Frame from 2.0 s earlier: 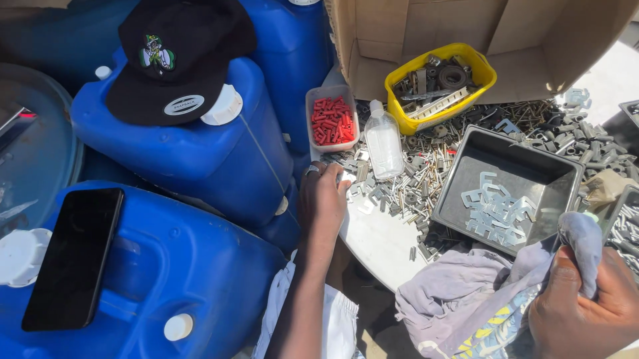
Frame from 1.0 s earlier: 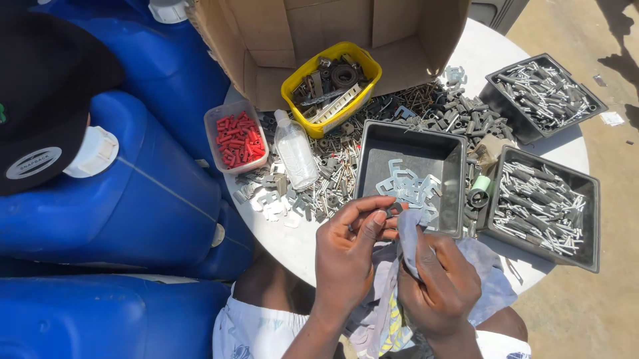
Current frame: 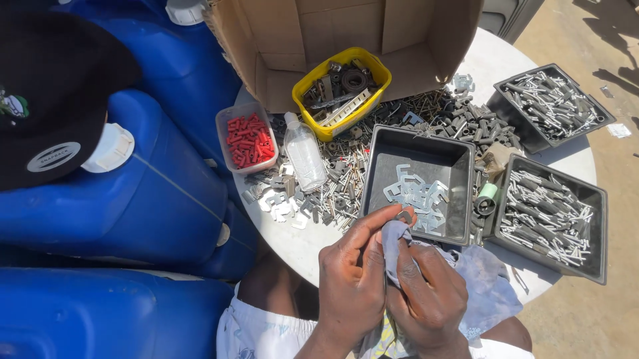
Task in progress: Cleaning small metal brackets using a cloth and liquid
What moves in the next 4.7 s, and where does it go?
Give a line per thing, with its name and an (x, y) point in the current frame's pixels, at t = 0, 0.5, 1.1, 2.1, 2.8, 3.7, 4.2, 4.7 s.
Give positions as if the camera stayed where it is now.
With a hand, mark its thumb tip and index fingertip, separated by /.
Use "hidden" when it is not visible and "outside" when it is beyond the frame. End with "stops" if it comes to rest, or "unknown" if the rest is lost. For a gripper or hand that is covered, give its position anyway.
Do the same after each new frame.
lavender patterned cloth: (414, 284) (409, 283) (404, 287) (407, 282) (405, 286) (404, 288) (402, 286) (394, 290)
small flat notched metal bracket: (402, 217) (392, 218) (388, 220) (383, 216) (386, 219) (367, 224) (363, 213) (360, 218)
left hand: (381, 233)/(399, 208) (375, 231)/(391, 210) (378, 226)/(394, 206) (364, 228)/(383, 208) (370, 229)/(389, 207) (373, 221)/(373, 221) (364, 216)/(369, 200) (352, 212)/(372, 202)
right hand: (408, 268)/(396, 242) (414, 256)/(401, 237) (413, 240)/(405, 220) (392, 262)/(384, 242) (403, 264)/(390, 245) (420, 254)/(409, 241) (424, 241)/(419, 226) (413, 264)/(396, 230)

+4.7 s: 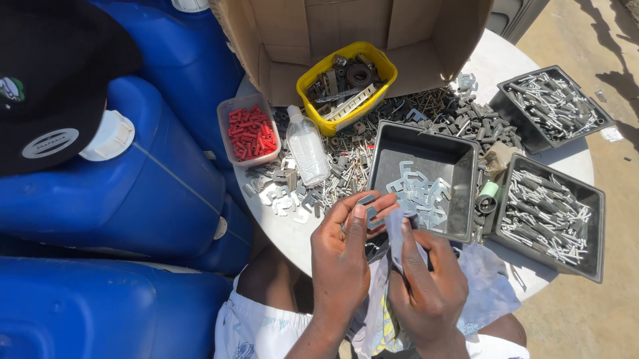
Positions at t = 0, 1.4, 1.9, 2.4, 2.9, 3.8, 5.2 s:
lavender patterned cloth: (399, 284) (423, 279) (421, 281) (428, 286) (434, 286) (431, 283) (423, 287)
small flat notched metal bracket: (367, 211) (399, 213) (385, 215) (385, 217) (374, 215) (372, 212) (379, 216)
left hand: (360, 205)/(378, 197) (394, 220)/(402, 203) (381, 223)/(392, 199) (379, 223)/(389, 202) (371, 219)/(386, 198) (365, 216)/(379, 196) (381, 221)/(377, 217)
right hand: (418, 259)/(403, 225) (448, 221)/(451, 201) (387, 226)/(403, 205) (409, 239)/(399, 209) (384, 237)/(386, 211) (408, 243)/(388, 208) (412, 267)/(392, 222)

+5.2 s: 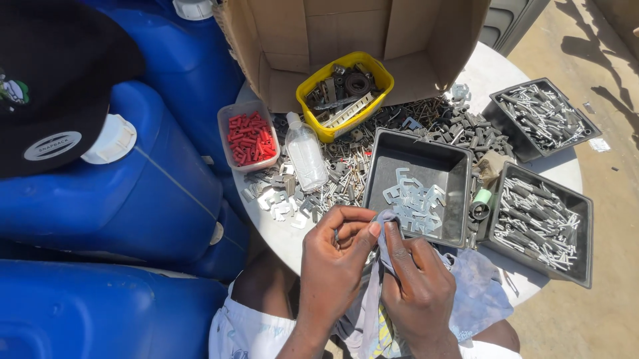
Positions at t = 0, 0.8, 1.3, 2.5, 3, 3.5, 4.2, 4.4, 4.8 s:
lavender patterned cloth: (419, 289) (425, 288) (413, 288) (358, 273) (360, 295) (363, 284) (413, 271) (412, 270) (399, 265)
clear plastic bottle with white cap: (306, 155) (306, 155) (306, 155) (306, 155) (295, 147) (383, 164) (513, 256) (513, 258) (516, 261)
small flat notched metal bracket: (377, 219) (359, 209) (407, 240) hidden hidden hidden hidden hidden hidden
left hand: (379, 224)/(375, 220) (354, 208)/(349, 212) (400, 230)/(391, 230) (325, 230)/(333, 237) (312, 240)/(319, 234) (328, 240)/(348, 232) (383, 226)/(404, 220) (379, 225)/(399, 221) (372, 224)/(390, 230)
right hand: (409, 270)/(389, 225) (374, 253)/(365, 228) (446, 245)/(435, 203) (369, 205)/(369, 197) (281, 172)/(317, 148) (378, 197)/(389, 160) (532, 273)/(563, 254) (526, 279)/(565, 257) (521, 272)/(564, 255)

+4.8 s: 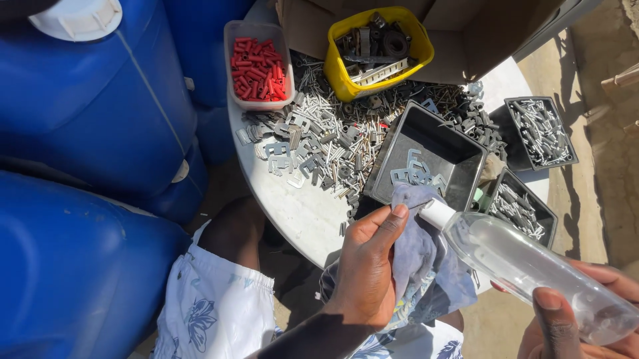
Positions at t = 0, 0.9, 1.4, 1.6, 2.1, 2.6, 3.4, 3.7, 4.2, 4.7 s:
lavender patterned cloth: (424, 254) (423, 262) (425, 267) (426, 269) (426, 269) (426, 267) (401, 260) (393, 262) (389, 275) (445, 298)
clear plastic bottle with white cap: (529, 269) (539, 280) (527, 277) (537, 271) (535, 268) (542, 283) (554, 220) (414, 83) (324, 106) (319, 106)
left hand: (403, 207)/(421, 217) (401, 209)/(423, 210) (403, 213)/(421, 213) (404, 212)/(422, 225) (404, 214)/(422, 226) (403, 212)/(422, 213) (377, 198)/(386, 197) (349, 202)/(361, 195) (348, 209)/(362, 202) (406, 241)/(411, 237)
right hand: (546, 283)/(581, 273) (555, 288)/(588, 276) (532, 286)/(562, 270) (548, 280)/(594, 270) (551, 286)/(593, 274) (559, 294)/(593, 285) (579, 273)/(523, 221) (419, 125)/(440, 102) (328, 108)/(360, 113) (538, 325)/(445, 246)

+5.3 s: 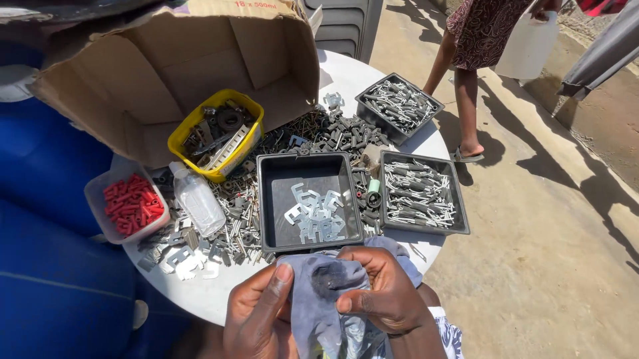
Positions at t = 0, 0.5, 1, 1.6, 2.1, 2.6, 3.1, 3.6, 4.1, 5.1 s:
lavender patterned cloth: (334, 304) (319, 309) (325, 284) (338, 274) (340, 288) (343, 290) (328, 288) (321, 291) (322, 287) (314, 293)
small flat notched metal bracket: hidden hidden hidden hidden hidden (154, 265) (214, 224) (281, 226) (280, 232) (271, 234)
left hand: (286, 267)/(314, 277) (285, 247)/(291, 260) (294, 284)/(310, 263) (333, 333)/(298, 267) (176, 259)/(164, 253) (172, 254)/(166, 254) (204, 219)/(203, 219) (272, 234)/(282, 213) (265, 245)/(281, 222) (253, 251)/(270, 230)
right hand: (337, 301)/(341, 286) (345, 300)/(328, 288) (325, 285)/(302, 250) (382, 225)/(378, 222) (382, 230)/(378, 225) (387, 226)/(389, 211) (332, 224)/(333, 210) (332, 272)/(310, 251) (321, 275)/(300, 257) (313, 277)/(292, 259)

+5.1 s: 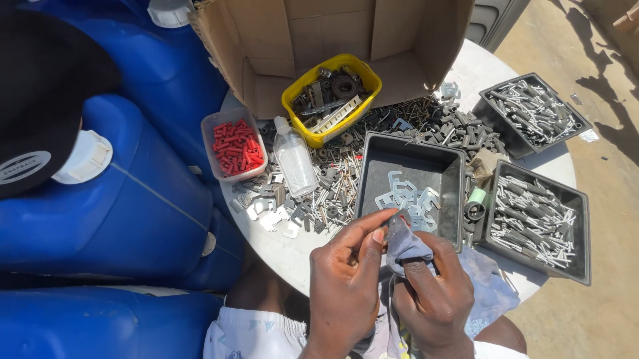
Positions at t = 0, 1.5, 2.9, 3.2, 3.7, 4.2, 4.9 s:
lavender patterned cloth: (414, 289) (409, 290) (404, 302) (406, 301) (427, 300) (426, 298) (434, 292)
small flat notched metal bracket: (399, 217) (384, 219) (376, 221) (385, 244) (369, 223) (364, 221) (375, 235)
left hand: (378, 229)/(396, 212) (372, 233)/(385, 215) (367, 226)/(373, 215) (386, 235)/(385, 237) (364, 224)/(366, 218) (363, 228)/(359, 225) (381, 240)/(376, 230)
right hand: (416, 272)/(399, 247) (422, 279)/(402, 252) (410, 284)/(388, 271) (428, 268)/(413, 271) (408, 285)/(384, 264) (399, 278)/(382, 271) (415, 261)/(405, 266)

